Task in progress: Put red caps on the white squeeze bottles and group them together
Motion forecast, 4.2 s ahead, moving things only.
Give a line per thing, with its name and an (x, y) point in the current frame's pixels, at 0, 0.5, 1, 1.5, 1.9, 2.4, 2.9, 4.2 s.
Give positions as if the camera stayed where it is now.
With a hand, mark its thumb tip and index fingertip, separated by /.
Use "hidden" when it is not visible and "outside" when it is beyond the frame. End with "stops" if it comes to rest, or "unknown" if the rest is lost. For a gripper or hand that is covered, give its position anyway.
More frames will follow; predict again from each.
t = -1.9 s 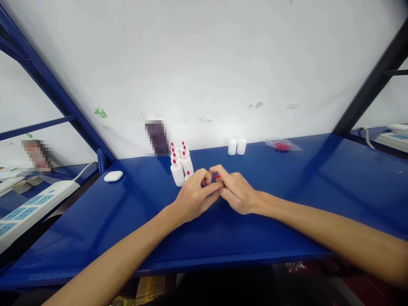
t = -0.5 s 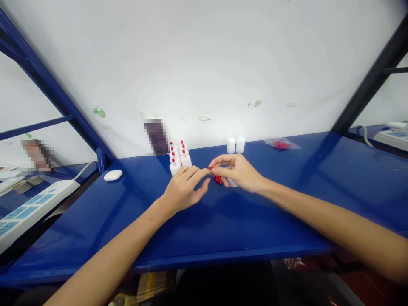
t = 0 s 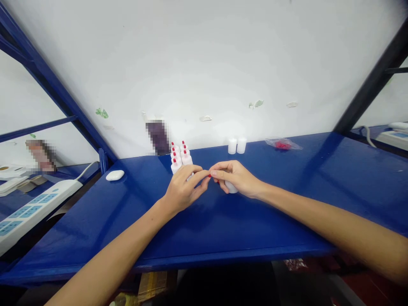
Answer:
white squeeze bottle: (231, 186) hidden hidden hidden hidden hidden (179, 166) hidden
left hand: (205, 179)/(209, 174) (220, 192)/(224, 188) (219, 193)/(224, 187) (218, 187)/(220, 184) (220, 187)/(223, 185) (224, 191)/(226, 190) (182, 161)/(181, 158) (218, 190)/(225, 181)
right hand: (209, 173)/(208, 177) (219, 193)/(209, 174) (219, 189)/(210, 176) (218, 185)/(209, 170) (220, 186)/(210, 177) (223, 188)/(213, 182) (224, 168)/(219, 163) (248, 136)/(242, 140)

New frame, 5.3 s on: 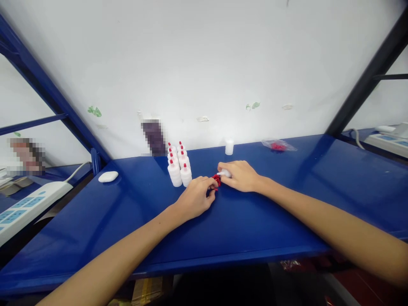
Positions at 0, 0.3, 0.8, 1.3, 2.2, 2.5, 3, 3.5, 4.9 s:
white squeeze bottle: (225, 173) (226, 173) (224, 177) (225, 182) (177, 165) hidden hidden hidden hidden
white squeeze bottle: hidden hidden hidden hidden hidden (227, 180) (229, 182) (232, 186) hidden
small red cap: (215, 189) (216, 190) (214, 178) (213, 186) hidden hidden hidden hidden hidden
left hand: (212, 192)/(218, 191) (215, 193)/(219, 193) (213, 181)/(215, 176) (217, 188)/(220, 187) (181, 160)/(183, 156) (181, 166)/(186, 162) (212, 192)/(216, 192) (212, 193)/(215, 191) (221, 205)/(211, 210)
right hand: (222, 176)/(220, 175) (222, 177)/(221, 176) (220, 180)/(218, 179) (213, 187)/(224, 187) (216, 174)/(219, 182) (220, 183)/(218, 180) (223, 186)/(218, 186) (228, 195)/(225, 192) (215, 200)/(227, 204)

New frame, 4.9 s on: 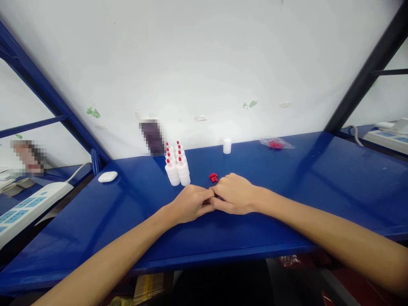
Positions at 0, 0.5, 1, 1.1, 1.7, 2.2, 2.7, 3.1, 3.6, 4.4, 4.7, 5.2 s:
white squeeze bottle: hidden hidden (185, 198) (185, 194) hidden hidden (180, 192) (180, 192) (180, 192) (180, 189) (173, 187) (173, 187)
small red cap: hidden hidden (183, 195) (184, 190) hidden hidden (179, 187) (179, 187) (179, 187) (177, 181) (175, 181) (172, 181)
left hand: (218, 203)/(208, 208) (216, 200)/(211, 203) (187, 196)/(178, 199) (187, 191)/(180, 193) (208, 192)/(215, 183) (213, 190)/(212, 190) (220, 187)/(222, 186) (220, 187)/(222, 188) (223, 193)/(225, 193) (182, 184)/(177, 184) (173, 178)/(159, 187) (203, 192)/(195, 195)
right hand: (212, 198)/(224, 202) (211, 201)/(219, 203) (224, 182)/(220, 177) (221, 184)/(219, 178) (219, 184)/(217, 182) (211, 191)/(216, 190) (218, 184)/(214, 180) (218, 186)/(212, 182) (221, 193)/(210, 187) (220, 180)/(213, 177) (215, 183)/(211, 182) (203, 193)/(204, 193)

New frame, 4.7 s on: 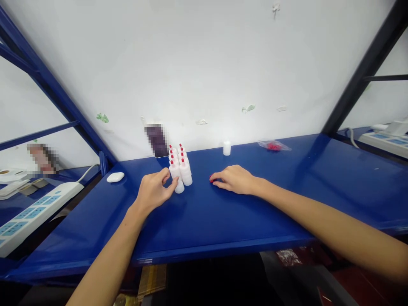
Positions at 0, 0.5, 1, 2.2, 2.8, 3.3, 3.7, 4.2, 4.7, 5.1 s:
white squeeze bottle: hidden (228, 198) hidden (218, 206) (215, 203) (186, 186) (165, 173) (174, 173) stops
small red cap: hidden (204, 188) hidden hidden hidden hidden (155, 174) hidden hidden hidden
left hand: (177, 178)/(164, 186) (204, 191)/(197, 194) (211, 199)/(209, 198) (213, 200)/(207, 201) (209, 209)/(203, 212) (216, 209)/(210, 207) (163, 171)/(158, 183) (179, 176)/(171, 183) (178, 170)/(169, 171) (183, 174)/(175, 173)
right hand: (216, 183)/(212, 183) (204, 191)/(205, 192) (212, 203)/(206, 190) (207, 197)/(194, 190) (205, 209)/(196, 197) (210, 208)/(198, 198) (218, 168)/(218, 171) (231, 155)/(229, 162) (236, 154)/(237, 149) (234, 155)/(235, 150)

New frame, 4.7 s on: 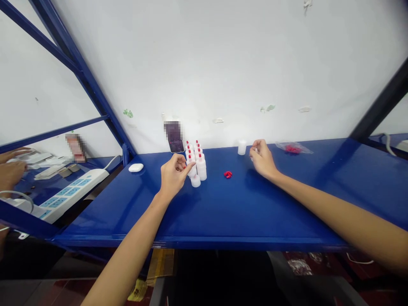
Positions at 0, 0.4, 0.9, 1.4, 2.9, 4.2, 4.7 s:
white squeeze bottle: (242, 147) (242, 147) (242, 147) (242, 146) (241, 169) (239, 171) (238, 173)
left hand: (195, 164)/(185, 164) (199, 168)/(191, 166) (194, 171)/(193, 173) (199, 178)/(200, 177) (235, 173)/(233, 173) (235, 172)/(235, 171) (237, 174)/(241, 171)
right hand: (251, 153)/(253, 147) (249, 154)/(250, 149) (255, 133)/(257, 128) (241, 134)/(241, 130) (236, 173)/(237, 172) (231, 167)/(238, 178) (232, 169)/(241, 180)

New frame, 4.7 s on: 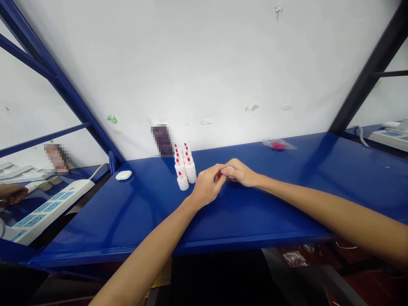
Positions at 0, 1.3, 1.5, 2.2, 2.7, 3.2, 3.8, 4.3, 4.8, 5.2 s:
white squeeze bottle: (226, 173) (155, 187) (146, 189) (156, 176) (168, 170) (176, 173) (178, 173) hidden hidden hidden
white squeeze bottle: hidden (229, 170) (227, 169) (227, 166) (226, 162) (223, 167) (222, 164) (222, 177) (220, 184) (221, 187)
small red cap: hidden hidden (142, 194) (156, 175) (167, 167) (174, 169) (176, 168) hidden hidden hidden
small red cap: hidden hidden hidden hidden hidden hidden hidden (211, 178) (209, 187) (210, 186)
left hand: (227, 175)/(230, 171) (167, 159)/(167, 166) (156, 165)/(155, 170) (154, 173)/(156, 166) (174, 170)/(170, 162) (178, 170)/(177, 170) (182, 171)/(179, 170) (198, 183)/(199, 178) (210, 191)/(212, 191) (210, 189)/(211, 188)
right hand: (220, 169)/(230, 180) (222, 162)/(230, 173) (221, 163)/(229, 174) (219, 163)/(220, 169) (218, 163)/(220, 165) (221, 169)/(216, 166) (218, 165)/(217, 165) (211, 180)/(212, 182) (210, 188)/(212, 192) (214, 193)/(215, 191)

